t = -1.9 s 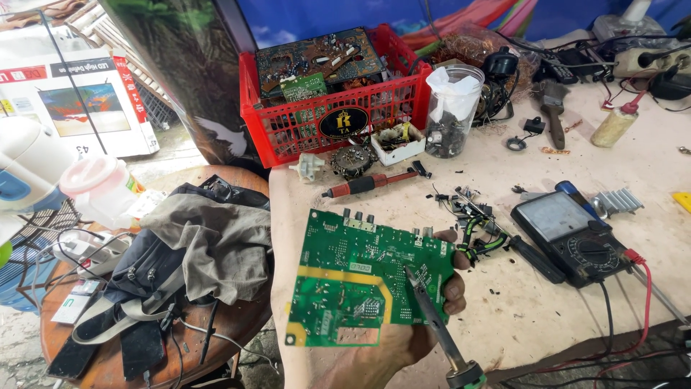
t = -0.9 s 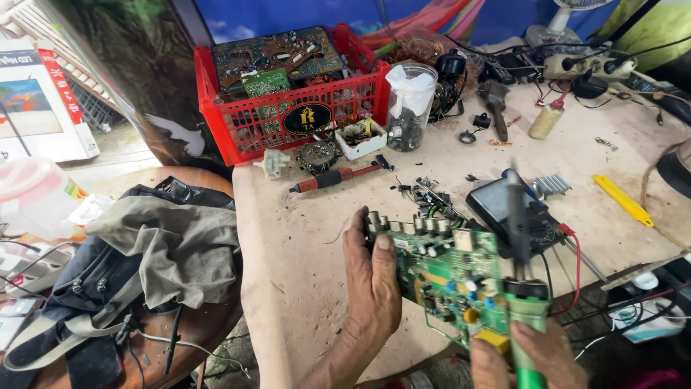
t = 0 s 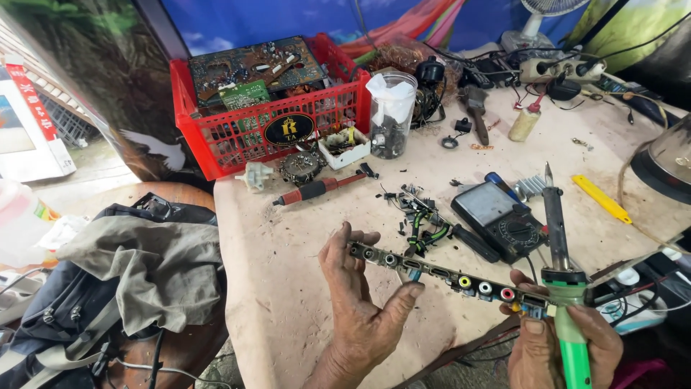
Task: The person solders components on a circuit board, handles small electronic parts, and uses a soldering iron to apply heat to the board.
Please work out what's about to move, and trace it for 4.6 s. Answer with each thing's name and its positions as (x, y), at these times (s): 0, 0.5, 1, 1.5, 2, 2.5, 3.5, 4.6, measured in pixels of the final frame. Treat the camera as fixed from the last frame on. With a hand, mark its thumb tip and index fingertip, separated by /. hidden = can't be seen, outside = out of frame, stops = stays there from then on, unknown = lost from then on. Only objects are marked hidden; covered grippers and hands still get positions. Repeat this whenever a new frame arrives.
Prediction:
green circuit board: (448, 280) (443, 291) (460, 284) (467, 291) (463, 292) (458, 293) (460, 303) (423, 310)
green-handled soldering iron: (564, 281) (559, 285) (574, 268) (558, 260) (551, 259) (544, 261) (580, 286) hidden
left hand: (415, 286)/(344, 227) (404, 287)/(344, 231) (402, 280)/(365, 246) (422, 298)/(373, 272) (412, 295)/(369, 279) (430, 300)/(372, 269) (421, 305)/(380, 271) (415, 256)/(458, 260)
right hand: (538, 315)/(578, 309) (529, 325)/(568, 320) (544, 312)/(586, 299) (536, 305)/(576, 284) (535, 317)/(568, 285) (527, 310)/(562, 283) (575, 336)/(602, 318) unknown

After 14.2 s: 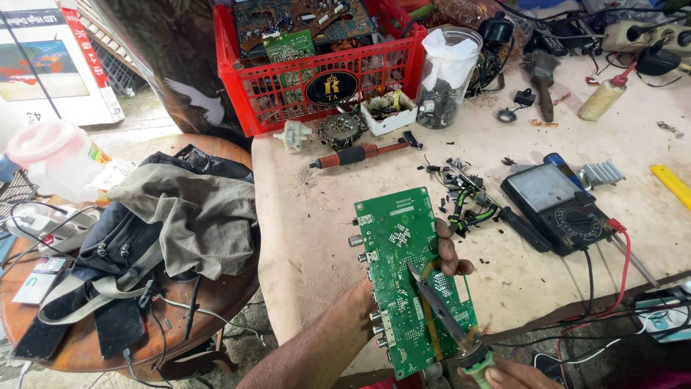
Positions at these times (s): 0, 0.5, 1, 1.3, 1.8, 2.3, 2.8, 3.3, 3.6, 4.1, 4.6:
green circuit board: (416, 281) (416, 267) (448, 253) (496, 245) (494, 252) (524, 276) (499, 271) (492, 266) (492, 266) (460, 259) (426, 242)
green-handled soldering iron: (466, 348) (472, 329) (505, 297) (587, 294) (590, 303) (615, 268) (585, 269) (580, 269) (582, 268) (528, 309) (500, 331)
left hand: (395, 219)/(445, 234) (381, 259)/(439, 216) (409, 204)/(430, 226) (496, 250)/(478, 221) (502, 262)/(482, 217) (505, 295)/(494, 231) (504, 337)/(484, 260) (487, 323)/(480, 265) (485, 322)/(479, 265) (450, 304)/(440, 304) (389, 226)/(401, 215)
right hand: (493, 367)/(464, 364) (504, 359)/(466, 336) (476, 322)/(481, 313) (552, 331)/(565, 325) (553, 347)/(570, 337) (561, 307)/(607, 291) (543, 302)/(581, 289) (537, 305)/(581, 292) (535, 303)/(579, 290) unknown

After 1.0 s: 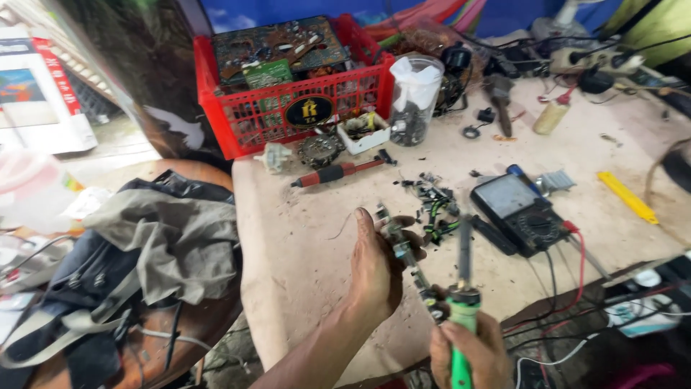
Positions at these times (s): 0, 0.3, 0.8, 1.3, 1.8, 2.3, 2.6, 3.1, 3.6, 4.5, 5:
green circuit board: (410, 263) (450, 252) (450, 258) (474, 278) (454, 275) (448, 272) (448, 271) (417, 267) (390, 254) (387, 219) (383, 223)
green-handled soldering iron: (464, 300) (533, 291) (540, 300) (547, 264) (524, 267) (520, 267) (521, 267) (488, 311) (469, 336) (419, 271) (415, 275)
left hand: (371, 219)/(392, 238) (445, 256)/(432, 230) (448, 266)/(433, 227) (460, 297)/(446, 238) (464, 338)/(441, 266) (449, 327)/(438, 272) (447, 326)/(438, 272) (409, 310)/(402, 311) (355, 241)/(367, 230) (340, 185)/(364, 187) (336, 187)/(364, 183)
right hand: (440, 327)/(444, 317) (506, 328)/(517, 321) (513, 345)/(526, 333) (507, 303)/(541, 285) (492, 301)/(522, 286) (487, 304)/(522, 288) (486, 303)/(521, 287) unknown

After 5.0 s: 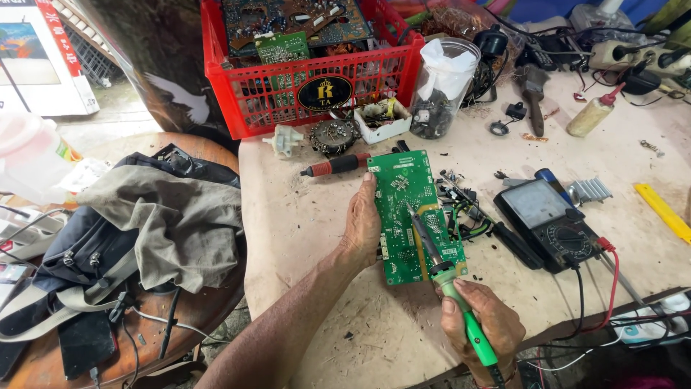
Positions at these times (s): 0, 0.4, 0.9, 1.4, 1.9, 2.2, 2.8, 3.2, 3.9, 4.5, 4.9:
green circuit board: (413, 217) (416, 217) (424, 216) (442, 225) (438, 230) stops
green-handled soldering iron: (445, 277) (447, 282) (342, 340) (402, 323) (481, 301) (471, 300) stops
left hand: (366, 174)/(395, 170) (364, 174)/(396, 175) (403, 159)/(404, 170) (402, 179)/(402, 185) (392, 189)/(391, 188) (391, 193)/(393, 190) (392, 191)/(404, 190) (392, 191)/(419, 189) stops
right hand: (449, 300)/(461, 285) (450, 307)/(461, 288) outside unknown

